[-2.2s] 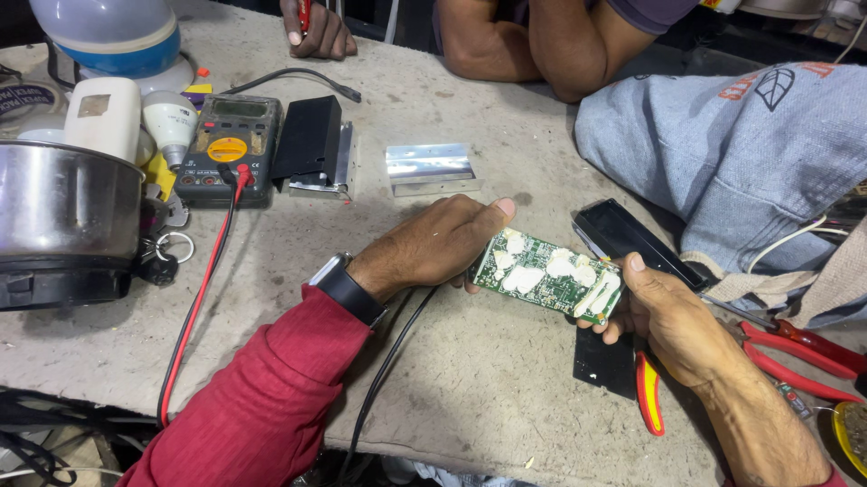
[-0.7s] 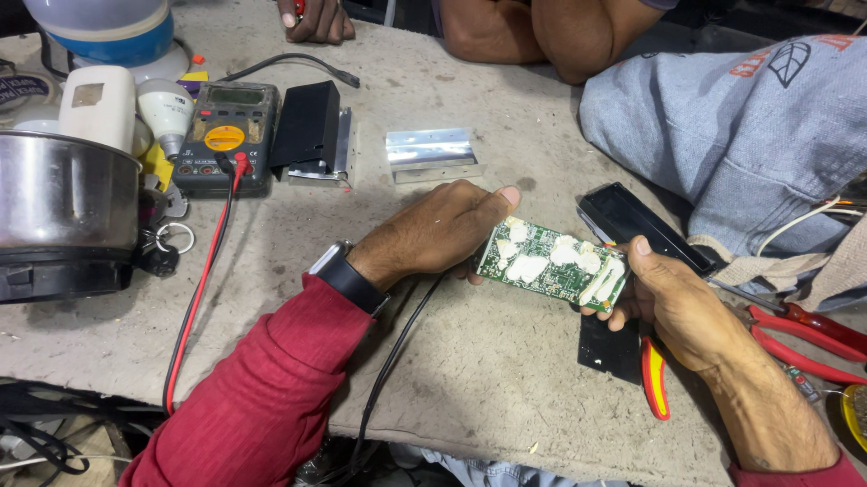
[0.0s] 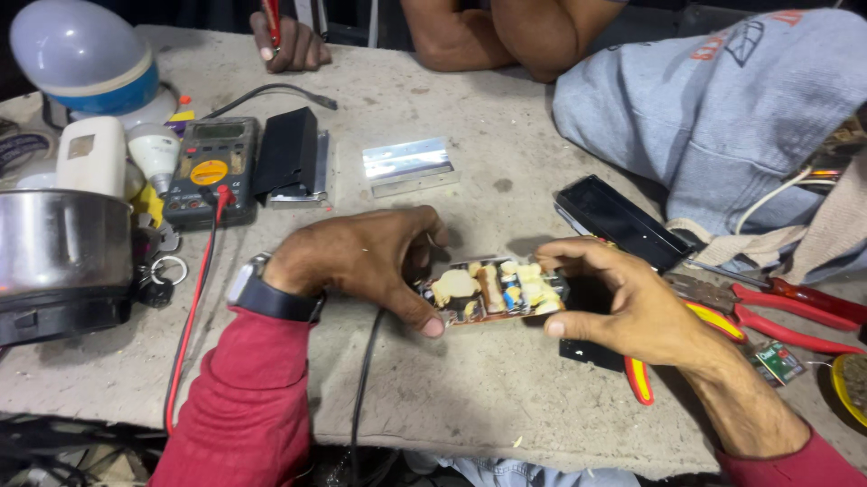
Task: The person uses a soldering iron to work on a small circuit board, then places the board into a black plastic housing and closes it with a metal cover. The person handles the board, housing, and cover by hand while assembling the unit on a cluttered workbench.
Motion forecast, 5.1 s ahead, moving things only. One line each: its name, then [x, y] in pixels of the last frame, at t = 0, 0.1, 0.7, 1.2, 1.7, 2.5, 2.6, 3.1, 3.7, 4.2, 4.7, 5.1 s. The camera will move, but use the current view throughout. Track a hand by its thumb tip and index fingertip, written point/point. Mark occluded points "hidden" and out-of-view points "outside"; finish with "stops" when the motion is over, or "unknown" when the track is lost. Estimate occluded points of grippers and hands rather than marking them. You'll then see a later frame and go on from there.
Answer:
circuit board with black cable: [490, 294] [483, 304] [483, 304] [483, 304] [483, 304] [483, 304] [483, 304] [485, 305] [475, 246] [476, 242] [466, 233] [459, 234]
silver metal cover: [408, 165] [408, 165] [408, 165] [408, 165] [413, 168] [531, 181] [545, 188] [465, 198] stops
flat black plastic sheet: [589, 331] [589, 331] [589, 331] [589, 331] [589, 331] [589, 331] [589, 331] [589, 331] [582, 306] [612, 268] [524, 250] [491, 248]
left hand: [437, 325]/[438, 246] [439, 287]/[430, 221] [420, 174]/[399, 177] [459, 273]/[440, 228] [407, 203]/[393, 184] [440, 169]/[446, 180] [475, 227]/[451, 221] [480, 336]/[461, 288] [465, 200]/[491, 249] [442, 187]/[495, 245] [434, 182]/[502, 215] [442, 185]/[511, 221]
right hand: [555, 322]/[546, 253] [572, 303]/[576, 233] [630, 268]/[644, 232] [588, 275]/[586, 231] [454, 189]/[446, 174] [537, 240]/[567, 165] [548, 233]/[579, 169] [605, 235]/[634, 163] [555, 357]/[569, 283] [633, 300]/[644, 248] [550, 261]/[544, 245] [517, 261]/[519, 256]

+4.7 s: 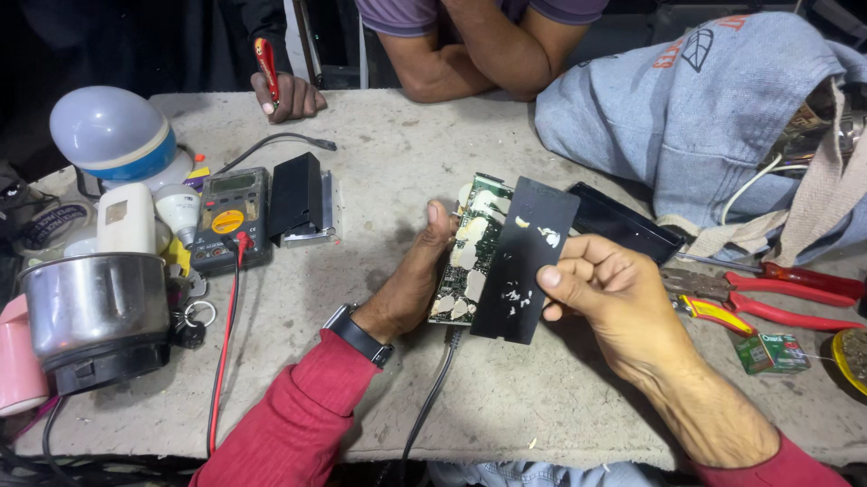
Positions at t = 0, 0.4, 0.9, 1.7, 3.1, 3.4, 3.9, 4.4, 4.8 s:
circuit board with black cable: [469, 252] [462, 253] [470, 228] [480, 224] [494, 241] [493, 236] [381, 176] [420, 180] [372, 157]
flat black plastic sheet: [524, 261] [495, 263] [494, 265] [488, 267] [505, 272] [498, 275] [403, 190] [437, 192] [397, 201]
left hand: [433, 209]/[501, 231] [441, 211]/[510, 236] [437, 199]/[516, 225] [501, 282]/[513, 252] [517, 278]/[528, 242] [505, 279]/[520, 234] [416, 217]/[415, 172] [441, 215]/[442, 165] [383, 233]/[420, 183]
right hand: [549, 269]/[543, 254] [520, 272]/[522, 267] [537, 277]/[535, 273] [475, 352]/[525, 218] [482, 359]/[537, 197] [479, 358]/[535, 197] [536, 258]/[574, 164] [488, 171]/[500, 128] [296, 238]/[282, 137]

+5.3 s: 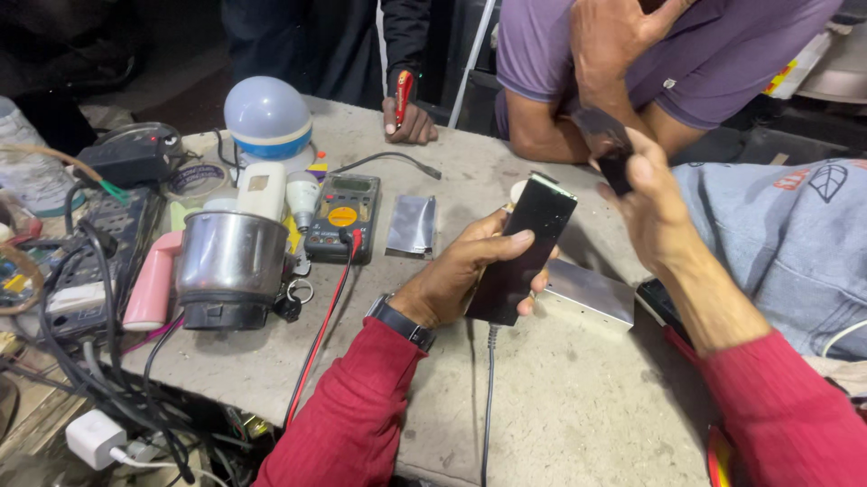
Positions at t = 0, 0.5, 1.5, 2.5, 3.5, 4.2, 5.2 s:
circuit board with black cable: [515, 206] [529, 275] [539, 265] [556, 264] [559, 273] [572, 296] [552, 276]
folded black plastic housing: [607, 149] [569, 269] [565, 286] [580, 289] [575, 287] [596, 305] [571, 290]
left hand: [528, 235]/[551, 226] [549, 243]/[579, 237] [563, 259]/[570, 229] [575, 278]/[555, 223] [591, 306]/[535, 219] [589, 317]/[571, 261] [590, 330]/[548, 215]
right hand: [627, 165]/[612, 124] [556, 364]/[620, 228] [542, 365]/[611, 235] [532, 348]/[610, 239] [568, 351]/[576, 248] [561, 351]/[597, 252] [561, 369]/[619, 242]

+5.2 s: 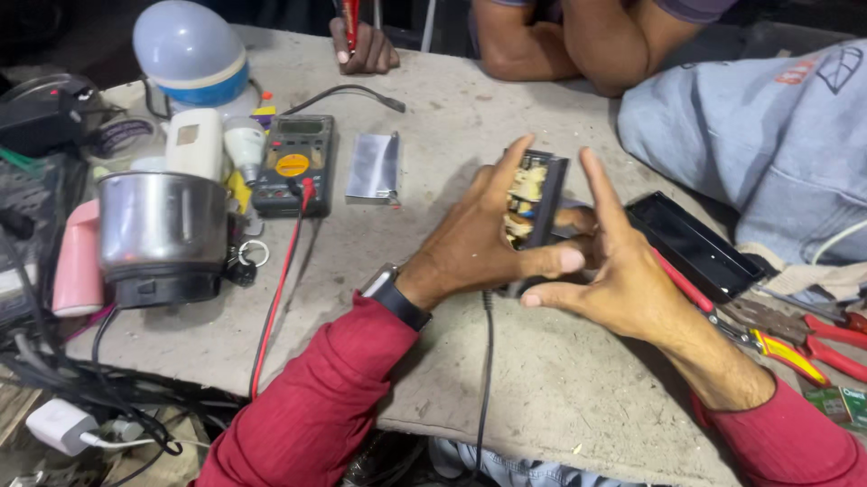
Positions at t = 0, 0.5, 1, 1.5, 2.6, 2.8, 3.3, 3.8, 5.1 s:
circuit board with black cable: [523, 203] [467, 195] [447, 190] [507, 196] [537, 237] [536, 231] [549, 233] [548, 237] [565, 240]
flat black plastic sheet: hidden hidden [525, 296] [655, 238] [654, 226] stops
folded black plastic housing: [545, 216] [490, 207] [470, 202] [529, 194] [565, 240] [563, 239] [578, 242] [581, 240] [610, 233]
left hand: [564, 257]/[516, 134] [530, 187]/[469, 169] [494, 168]/[434, 158] [557, 227]/[466, 130] [526, 261]/[534, 198] [531, 258]/[529, 207] [542, 265]/[542, 214] [536, 269]/[536, 221] [549, 272]/[554, 217]
right hand: [537, 300]/[595, 158] [523, 285]/[538, 272] [543, 319]/[576, 339] [648, 290]/[688, 250] [526, 286]/[589, 180] [530, 281]/[592, 178] [554, 273]/[557, 223] [553, 276]/[560, 242] [588, 264]/[586, 201]

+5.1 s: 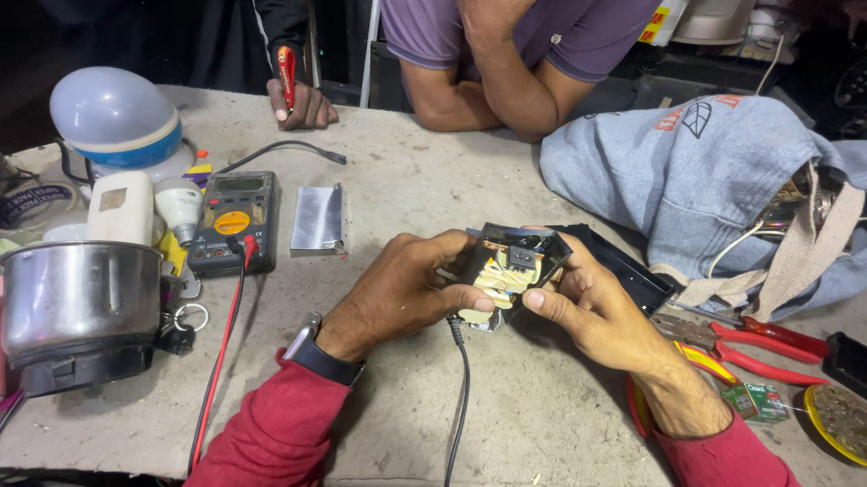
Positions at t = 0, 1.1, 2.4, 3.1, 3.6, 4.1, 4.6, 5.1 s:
circuit board with black cable: [504, 277] [498, 281] [497, 263] [469, 280] [473, 376] [463, 382] [478, 390] [482, 392]
flat black plastic sheet: [583, 243] [583, 243] [583, 243] [583, 243] [580, 273] [594, 226] [577, 389] [560, 388]
folded black plastic housing: [542, 268] [524, 283] [521, 273] [490, 290] [478, 395] [474, 398] [492, 410] [495, 416]
left hand: [492, 309]/[491, 257] [487, 316]/[484, 265] [502, 321]/[469, 215] [488, 324]/[472, 245] [449, 429]/[475, 343] [450, 439]/[467, 349] [480, 425]/[470, 354] [473, 419]/[467, 356]
right hand: [527, 298]/[519, 241] [508, 313]/[498, 277] [511, 294]/[501, 259] [600, 306]/[609, 252] [592, 304]/[624, 241] [601, 237]/[613, 193] [574, 372]/[555, 351] [556, 381]/[534, 357]

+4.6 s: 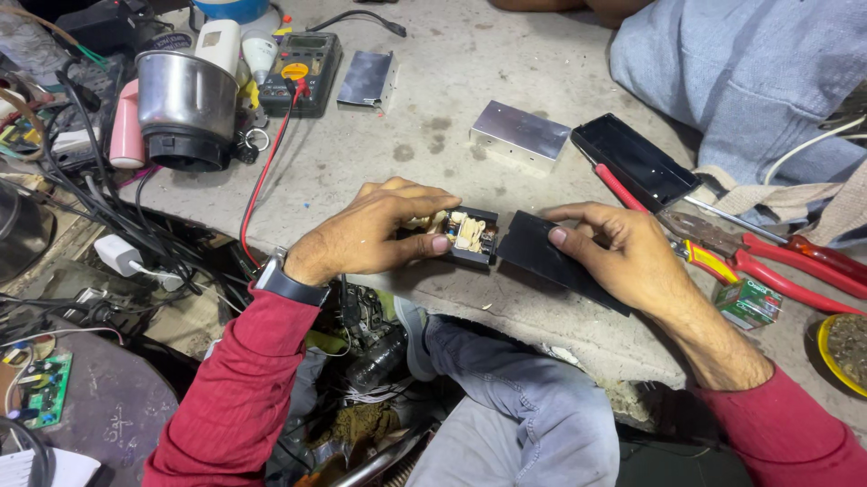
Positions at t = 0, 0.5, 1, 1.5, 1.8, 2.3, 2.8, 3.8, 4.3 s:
circuit board with black cable: [454, 230] [458, 233] [459, 231] [458, 234] [457, 232] [463, 234] [432, 220] [401, 221] [372, 230]
flat black plastic sheet: [558, 260] [543, 257] [540, 249] [521, 249] [523, 242] [519, 238] [482, 230] [443, 215] [434, 220]
folded black plastic housing: [463, 249] [465, 254] [464, 254] [464, 256] [464, 256] [465, 259] [460, 253] [440, 239] [430, 220]
left hand: [446, 254]/[457, 202] [441, 248]/[454, 203] [441, 245]/[457, 203] [440, 245]/[456, 204] [438, 240]/[455, 203] [432, 249]/[458, 201] [428, 250]/[448, 176] [407, 259]/[394, 147] [404, 265]/[395, 154]
right hand: [553, 238]/[546, 221] [534, 244]/[524, 224] [532, 216]/[512, 217] [515, 292]/[520, 208] [524, 280]/[518, 226] [518, 283]/[514, 236] [493, 265]/[487, 234] [489, 228]/[470, 209] [454, 255]/[430, 227]

